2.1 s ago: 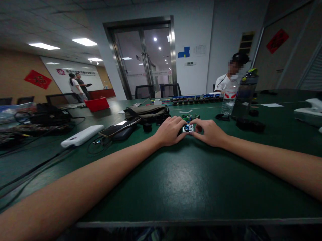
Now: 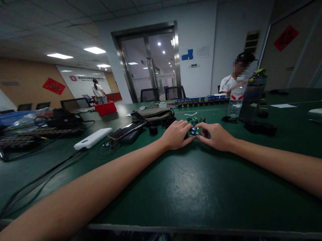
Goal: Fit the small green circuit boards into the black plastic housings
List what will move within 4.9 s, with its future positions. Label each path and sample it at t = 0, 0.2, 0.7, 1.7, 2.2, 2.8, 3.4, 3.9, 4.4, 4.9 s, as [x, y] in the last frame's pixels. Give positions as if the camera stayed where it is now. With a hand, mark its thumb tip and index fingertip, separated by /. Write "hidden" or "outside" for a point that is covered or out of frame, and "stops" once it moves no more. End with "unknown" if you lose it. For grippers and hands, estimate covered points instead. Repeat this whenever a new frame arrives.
small green circuit board: [196, 131] [195, 131] [196, 131] [203, 130] [202, 133] [200, 134] [192, 131] [193, 129] stops
right hand: [198, 137]/[195, 131] [197, 137]/[194, 131] [197, 135]/[195, 131] [207, 134]/[203, 128] [206, 136]/[201, 131] [203, 137]/[200, 132] [196, 135]/[193, 131] [196, 134]/[193, 129] [197, 134]/[194, 130] [197, 135]/[195, 131]

